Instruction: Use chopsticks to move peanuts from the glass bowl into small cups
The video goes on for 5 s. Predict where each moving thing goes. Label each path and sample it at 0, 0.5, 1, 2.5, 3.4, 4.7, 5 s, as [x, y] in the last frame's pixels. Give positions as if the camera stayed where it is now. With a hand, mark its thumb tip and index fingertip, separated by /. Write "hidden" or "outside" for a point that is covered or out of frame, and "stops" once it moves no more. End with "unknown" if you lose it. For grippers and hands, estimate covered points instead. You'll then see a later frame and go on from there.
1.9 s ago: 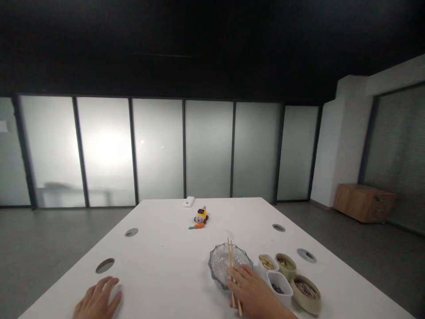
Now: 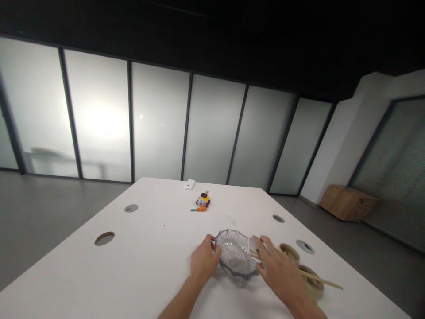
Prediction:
pair of wooden chopsticks: [299, 270] [273, 239] [334, 318] [269, 232] [262, 231] outside [364, 310]
white square plastic cup: [255, 249] [245, 234] [275, 274] [276, 280] stops
round green ceramic cup: [311, 279] [311, 279] [311, 279] [248, 235] [240, 234] [310, 283] [314, 294]
right hand: [266, 259]/[252, 240] [252, 242]/[236, 235] [278, 278]/[282, 266] [248, 237]/[242, 234] [243, 238]/[234, 236] [306, 290]/[309, 280] [291, 259]/[301, 249]

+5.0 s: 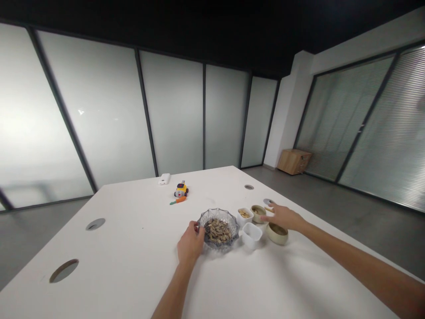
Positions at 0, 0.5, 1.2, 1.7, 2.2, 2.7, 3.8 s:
pair of wooden chopsticks: [307, 232] [291, 219] [247, 193] [240, 198] [253, 195] [288, 206] [273, 205]
round green ceramic cup: [258, 214] [257, 211] [226, 201] [221, 208] [221, 201] [259, 198] hidden
right hand: [260, 216]/[267, 206] [256, 220]/[257, 207] [229, 203]/[221, 201] [224, 211]/[216, 211] [229, 209]/[218, 193] [258, 207]/[259, 193] [250, 221]/[238, 209]

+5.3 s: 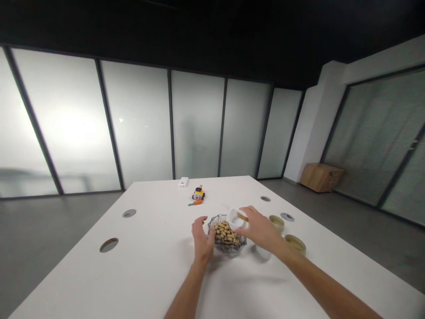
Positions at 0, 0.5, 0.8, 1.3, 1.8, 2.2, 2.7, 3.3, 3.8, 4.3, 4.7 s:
pair of wooden chopsticks: [256, 224] [273, 285] [304, 276] [305, 296] [235, 263] [336, 268] [322, 244] [329, 248] [329, 246] [333, 250] [351, 277]
white square plastic cup: [263, 252] [263, 252] [263, 244] [257, 269] [192, 257] stops
white square plastic cup: [236, 220] [223, 258] [168, 248] [166, 253] [163, 254] [167, 253] stops
round green ceramic cup: [296, 245] [296, 245] [296, 245] [296, 245] [296, 245] [296, 245] [296, 245] [292, 247] [293, 248] [294, 254] [293, 274]
round green ceramic cup: [276, 223] [276, 223] [276, 223] [276, 223] [276, 223] [276, 223] [275, 226] [278, 227] [278, 228] [280, 232] [283, 247]
left hand: [210, 228]/[207, 220] [222, 273]/[215, 243] [175, 257]/[160, 240] [173, 257]/[159, 239] [165, 256]/[154, 242] [198, 263]/[195, 243] [192, 262]/[188, 244] [192, 263]/[187, 243] [192, 264]/[187, 244] [192, 265]/[188, 244] [186, 262]/[185, 245]
right hand: [237, 229]/[237, 216] [234, 276]/[233, 255] [258, 252]/[260, 234] [255, 270]/[255, 257] [196, 259]/[199, 240] [282, 233]/[284, 223] [280, 233]/[272, 226] [285, 237]/[280, 235] [285, 237]/[282, 236] [286, 241]/[282, 240] [286, 258]/[282, 255]

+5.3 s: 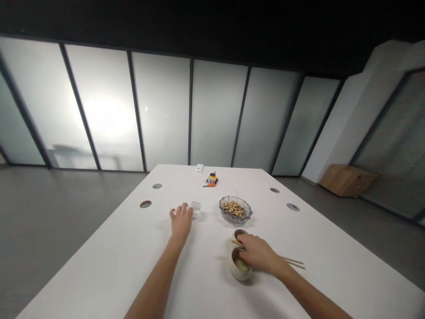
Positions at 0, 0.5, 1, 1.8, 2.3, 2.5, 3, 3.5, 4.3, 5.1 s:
pair of wooden chopsticks: [279, 257] [220, 219] [212, 216] [271, 236] [272, 239] [271, 241] [263, 239] [271, 244] [253, 241] [239, 215]
white square plastic cup: [195, 209] [177, 206] [183, 203] stops
white square plastic cup: [181, 209] [163, 208] [170, 203] stops
round green ceramic cup: [240, 264] [193, 225] [189, 219] [192, 218] [188, 216] [188, 216] [188, 216] [190, 216] [185, 214] [185, 214]
round green ceramic cup: [240, 237] [199, 208] [195, 205] stops
left hand: [188, 214]/[192, 214] [174, 213]/[177, 208] [175, 212]/[179, 203] [194, 220]/[197, 213] [198, 226]/[203, 220] [195, 225]/[202, 221] [192, 223]/[198, 217] [192, 221]/[190, 211] [187, 218]/[183, 207] [187, 219]/[183, 207]
right hand: [242, 253]/[240, 249] [197, 221]/[197, 218] [192, 214]/[193, 210] [242, 223]/[242, 219] [246, 230]/[242, 223] [246, 231]/[241, 224] [241, 236]/[236, 227] [242, 233]/[240, 227] [229, 237]/[225, 231] [241, 206]/[239, 216]

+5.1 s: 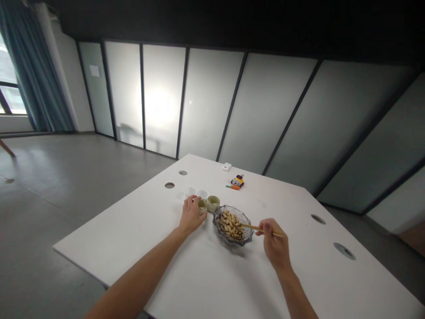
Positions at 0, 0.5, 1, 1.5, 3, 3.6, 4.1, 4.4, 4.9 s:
pair of wooden chopsticks: [262, 229] [253, 229] [258, 235] [233, 231] [220, 209] [231, 206] [210, 205] stops
scalloped glass bowl: [232, 226] [232, 226] [236, 225] [226, 215] [218, 206] stops
left hand: [202, 212]/[202, 199] [202, 210]/[201, 199] [226, 241]/[225, 219] [215, 227]/[220, 218] [210, 216]/[214, 213] [211, 217]/[214, 215] [206, 209]/[207, 211] [218, 228]/[220, 230] [230, 260]/[235, 244]
right hand: [268, 221]/[261, 230] [251, 224]/[247, 230] [254, 224]/[247, 224] [228, 222]/[226, 218] [215, 205]/[212, 209] [225, 199]/[223, 203] [221, 205]/[211, 200] [241, 220]/[236, 217] [245, 243]/[239, 237]

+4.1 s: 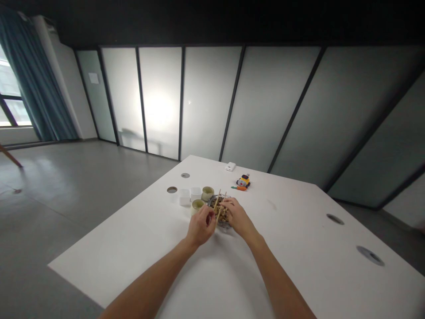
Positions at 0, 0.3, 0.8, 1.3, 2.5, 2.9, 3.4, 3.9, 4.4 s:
left hand: [213, 216]/[214, 219] [227, 237]/[230, 240] [243, 273]/[247, 254] [237, 260]/[238, 246] unknown
right hand: [228, 210]/[218, 205] [252, 227]/[246, 223] [258, 251]/[251, 244] stops

